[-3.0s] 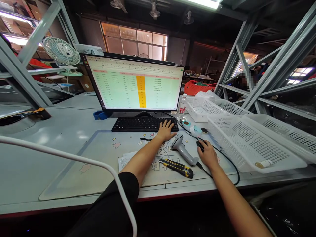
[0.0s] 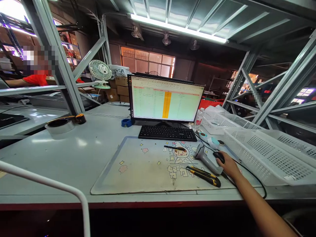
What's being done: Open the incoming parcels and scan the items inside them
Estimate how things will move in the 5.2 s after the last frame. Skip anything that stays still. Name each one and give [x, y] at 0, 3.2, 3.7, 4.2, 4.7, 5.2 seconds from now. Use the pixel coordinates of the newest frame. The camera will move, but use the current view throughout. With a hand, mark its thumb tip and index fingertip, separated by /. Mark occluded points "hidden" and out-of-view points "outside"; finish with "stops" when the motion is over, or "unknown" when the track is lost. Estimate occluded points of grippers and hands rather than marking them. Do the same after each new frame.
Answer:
black computer mouse: [219, 157] hidden hidden [225, 160] stops
black plastic parcel: hidden [137, 166] [136, 168] [138, 171] [142, 172] [140, 170]

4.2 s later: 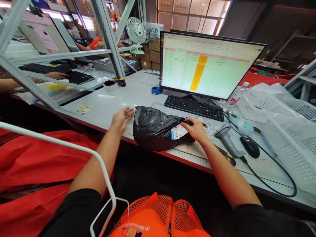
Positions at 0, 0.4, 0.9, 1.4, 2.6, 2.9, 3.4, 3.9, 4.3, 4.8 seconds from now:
gray barcode scanner: [228, 140] [228, 140] [228, 140] [228, 140] [227, 131] [192, 139] [219, 127] [223, 135] stops
right hand: [181, 121]/[184, 124] [184, 126]/[184, 119] [176, 143]/[178, 122] [172, 144]/[173, 129] [222, 135]/[224, 135] [199, 149]/[194, 143] [218, 134]/[221, 131] [219, 117]/[219, 114] [210, 118]/[209, 114] [206, 117]/[207, 113]

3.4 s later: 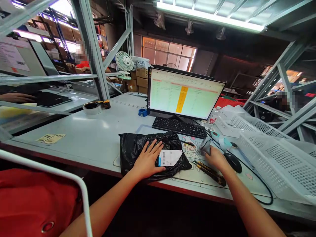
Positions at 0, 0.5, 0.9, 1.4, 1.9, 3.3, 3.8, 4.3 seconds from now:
black plastic parcel: [153, 154] [150, 153] [152, 154] [154, 156] [154, 156] [152, 163] [153, 162] [153, 159]
gray barcode scanner: [207, 148] [213, 156] stops
yellow and black utility knife: [210, 173] [210, 173] [210, 173] [210, 173] [210, 173] [205, 158] [170, 162] [191, 151]
left hand: [164, 167]/[164, 146] [162, 165]/[163, 145] [162, 165]/[163, 145] [163, 166]/[163, 146] [162, 166]/[163, 146] [147, 139]/[140, 143] [148, 149]/[148, 152] [154, 146]/[149, 151]
right hand: [206, 153]/[208, 151] [204, 137]/[204, 134] [197, 138]/[195, 134] [193, 137]/[193, 133] [192, 139]/[191, 133] [201, 161]/[200, 150] [170, 165]/[168, 159] [192, 155]/[193, 152]

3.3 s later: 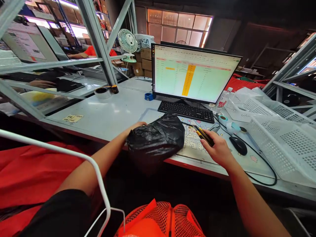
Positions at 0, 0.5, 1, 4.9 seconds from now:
yellow and black utility knife: [204, 136] [171, 139] [194, 132] [214, 147]
left hand: [151, 119]/[145, 124] [152, 128]/[152, 131] [157, 125]/[153, 130] [147, 113]/[144, 111]
right hand: [202, 140]/[202, 131] [172, 142]/[170, 138] [195, 136]/[196, 134] [185, 132]/[186, 127]

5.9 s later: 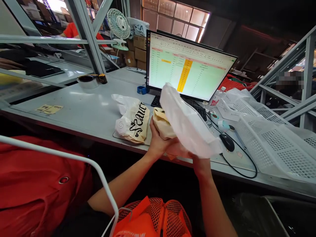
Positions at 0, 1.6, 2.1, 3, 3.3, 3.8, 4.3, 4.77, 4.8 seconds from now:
gray barcode scanner: [224, 141] [224, 141] [224, 141] [207, 130] [205, 135] [205, 129] [208, 136] stops
white and cream bagged garment: [184, 125] [172, 125] [154, 123] [155, 131] [155, 132] [156, 131] [148, 132] [134, 122] [137, 120]
white and cream bagged garment: [132, 119] [132, 119] [132, 119] [132, 119] [132, 119] [132, 119] [113, 116] [47, 74] [62, 78]
left hand: [174, 133]/[152, 113] [152, 111]/[147, 108] [144, 113]/[131, 100] [179, 146]/[173, 128] [180, 146]/[173, 128] [170, 129]/[166, 119] [115, 113]/[108, 114] [57, 89]/[49, 91] [67, 92]/[61, 92]

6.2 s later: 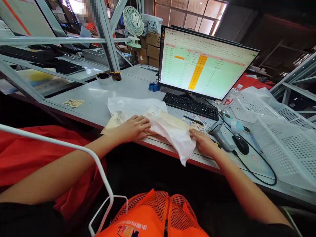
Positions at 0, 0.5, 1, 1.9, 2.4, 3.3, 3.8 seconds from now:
gray barcode scanner: [220, 137] [220, 137] [220, 137] [220, 137] [220, 137] [213, 136] [219, 128]
white and cream bagged garment: [167, 130] [169, 139] [156, 147] [155, 138] [154, 135] [153, 136] [152, 141]
left hand: [150, 131]/[148, 129] [164, 137]/[164, 121] [174, 136]/[169, 123] [183, 150]/[183, 136] [178, 154]/[184, 141] [176, 156]/[186, 154] [166, 132]/[171, 129]
right hand: [199, 138]/[192, 137] [171, 147]/[172, 130] [166, 162]/[169, 144] [185, 128]/[188, 131] [192, 128]/[193, 130] [216, 146]/[215, 147] [217, 132]/[220, 132]

